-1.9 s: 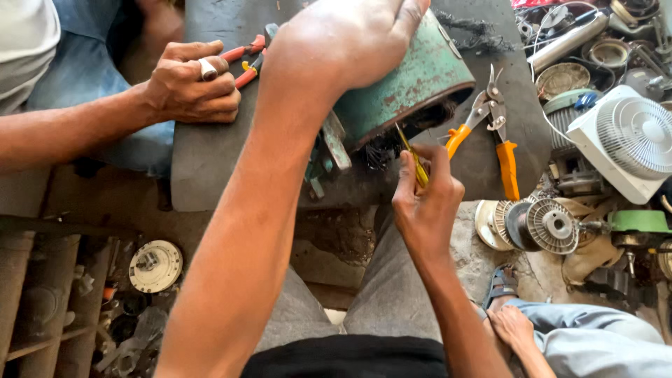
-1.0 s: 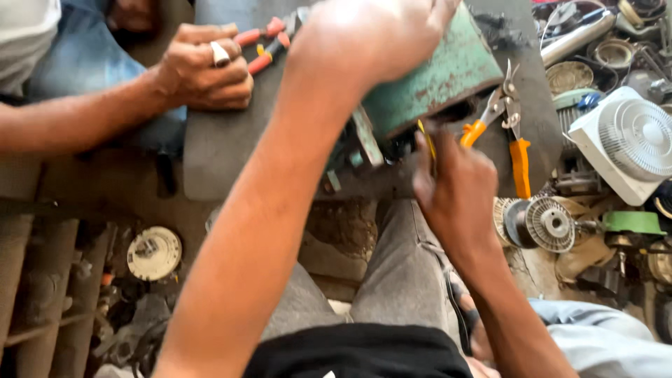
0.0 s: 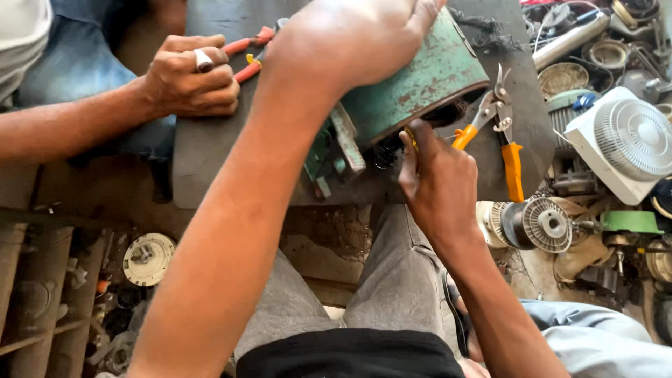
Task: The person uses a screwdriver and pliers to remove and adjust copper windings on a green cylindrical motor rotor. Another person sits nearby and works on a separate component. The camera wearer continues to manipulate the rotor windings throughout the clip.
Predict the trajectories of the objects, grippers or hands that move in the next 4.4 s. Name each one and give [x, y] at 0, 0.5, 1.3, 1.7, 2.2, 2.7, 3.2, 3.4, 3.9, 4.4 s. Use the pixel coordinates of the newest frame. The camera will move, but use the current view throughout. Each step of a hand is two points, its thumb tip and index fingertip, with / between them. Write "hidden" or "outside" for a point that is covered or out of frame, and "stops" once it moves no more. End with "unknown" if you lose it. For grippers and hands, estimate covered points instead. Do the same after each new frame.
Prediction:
green cylindrical motor housing: [412, 84] [411, 96] [405, 89] [404, 88] [405, 88] [408, 88] [400, 91] [398, 96] [428, 98] [398, 83]
small yellow screwdriver: [413, 142] [426, 166] [429, 169] [423, 163] [412, 150] [413, 136] [413, 136] [404, 136] [443, 200] [433, 164]
left hand: [432, 20]/[411, 14] [434, 3]/[410, 12] outside/[397, 7] outside/[397, 3] [423, 5]/[408, 12] [432, 1]/[413, 2] outside [433, 2]/[410, 1] [460, 24]/outside [371, 130]/[320, 83]
right hand: [406, 150]/[413, 134] [419, 171]/[424, 148] [417, 169]/[427, 155] [411, 154]/[421, 143] [399, 139]/[409, 126] [403, 128]/[413, 122] [405, 131]/[411, 124] [398, 139]/[406, 130] [438, 201]/[445, 192] [412, 154]/[421, 150]

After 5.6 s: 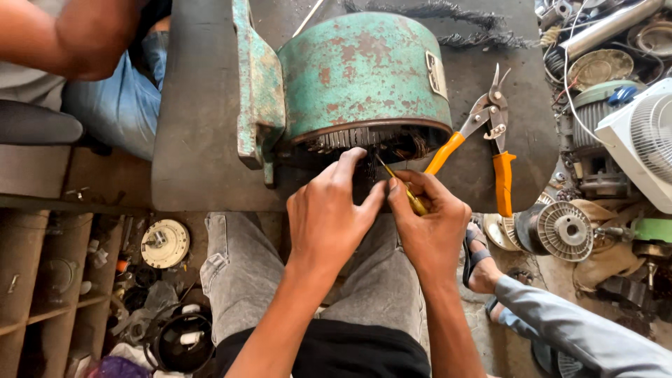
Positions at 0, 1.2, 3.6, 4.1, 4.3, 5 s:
small yellow screwdriver: [407, 193] [411, 218] hidden hidden hidden [392, 307]
left hand: [381, 182]/[361, 150] [373, 156]/[358, 166] [348, 102]/[340, 104] [338, 106]/[332, 101] [340, 103]/[334, 95] [358, 129]/[356, 122]
right hand: [395, 182]/[399, 173] [405, 208]/[405, 199] unknown

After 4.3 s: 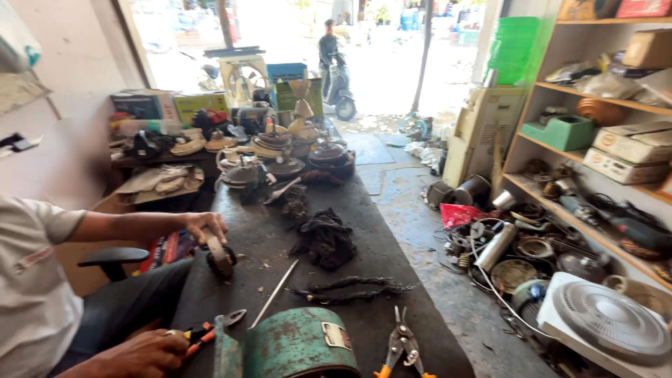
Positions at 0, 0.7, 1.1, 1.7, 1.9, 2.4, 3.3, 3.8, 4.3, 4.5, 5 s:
small yellow screwdriver: hidden outside outside outside outside outside outside [146, 376] [150, 372] [157, 372] [149, 373]
left hand: [263, 319]/[259, 314] [279, 338]/[278, 332] [278, 341]/[283, 336] outside outside outside [140, 370]/[155, 376] [148, 367]/[162, 372] [151, 366]/[163, 371] stops

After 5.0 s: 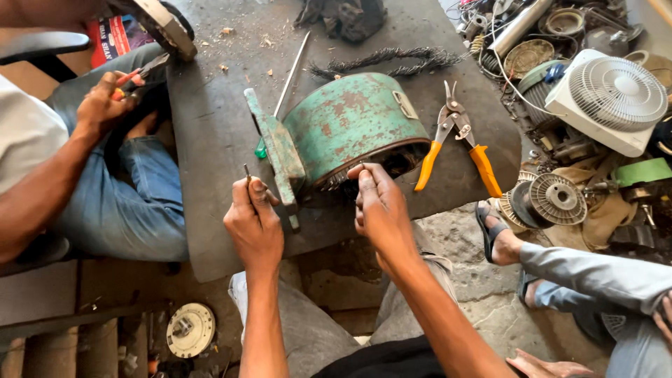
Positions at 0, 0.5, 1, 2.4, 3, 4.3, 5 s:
small yellow screwdriver: [250, 187] [248, 186] [251, 186] [247, 188] [278, 249] hidden [227, 208]
red-handled pliers: [134, 78] [134, 78] [134, 78] [134, 78] [134, 78] [288, 281] [389, 212]
left hand: [257, 179]/[261, 188] [254, 178]/[261, 188] [256, 178]/[262, 186] [251, 179]/[258, 186] [275, 251]/[297, 250] [276, 313]/[280, 280] [234, 189]/[237, 207]
right hand: [362, 171]/[348, 176] [359, 171]/[360, 169] [370, 183]/[366, 183] [358, 167]/[355, 166] [350, 268]/[350, 250] [347, 330]/[335, 303] [411, 252]/[395, 229]

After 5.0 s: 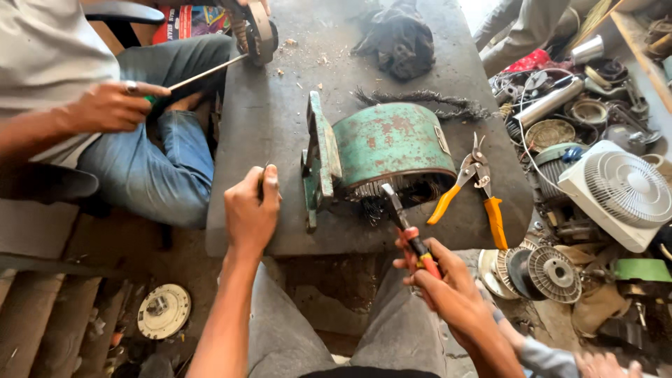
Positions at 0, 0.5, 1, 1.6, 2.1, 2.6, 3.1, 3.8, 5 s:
small yellow screwdriver: [264, 184] [280, 181] [283, 180] [284, 178] [280, 180] hidden hidden [446, 264] [421, 239]
red-handled pliers: [410, 233] [450, 232] [427, 221] [403, 214] [393, 237] [464, 240] [456, 181] stops
left hand: [276, 168]/[272, 186] [287, 174]/[282, 183] [290, 176]/[282, 184] [289, 175]/[283, 182] [287, 175]/[282, 183] [314, 246]/[320, 260] [321, 279]/[327, 290] [389, 216]/[371, 183] [378, 194]/[397, 203]
right hand: [417, 279]/[407, 252] [468, 273]/[446, 236] [443, 254]/[427, 221] [402, 237]/[401, 216] [395, 272]/[393, 247] [460, 264]/[459, 248] [446, 226]/[458, 213] [427, 258]/[434, 247] [406, 222]/[408, 218]

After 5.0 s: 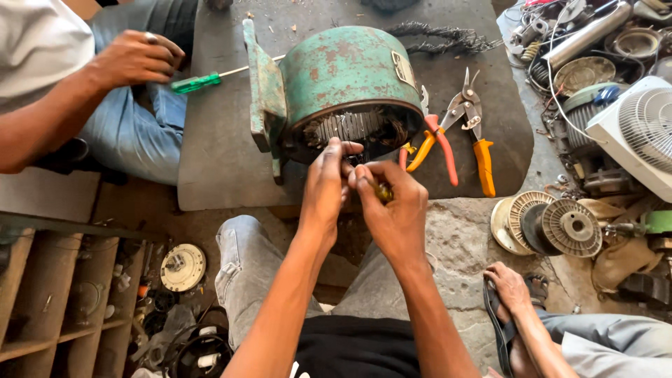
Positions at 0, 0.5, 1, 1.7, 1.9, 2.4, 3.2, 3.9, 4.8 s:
small yellow screwdriver: [380, 189] [402, 240] [395, 177] [406, 207] [409, 209] [410, 206] [397, 172] [389, 168] [396, 181]
left hand: [336, 146]/[359, 156] [366, 129]/[365, 122] [354, 169]/[348, 153] [370, 131]/[366, 129] [372, 132]/[366, 125] [363, 116]/[364, 107] [368, 162]/[348, 140] [361, 153]/[348, 143] [342, 140]/[346, 124]
right hand: [362, 172]/[366, 169] [382, 220]/[385, 218] [385, 176]/[393, 161] [394, 199]/[399, 188] [397, 202]/[401, 191] [399, 200]/[405, 188] [384, 167]/[388, 152] [385, 170]/[384, 156] [389, 190]/[395, 173]

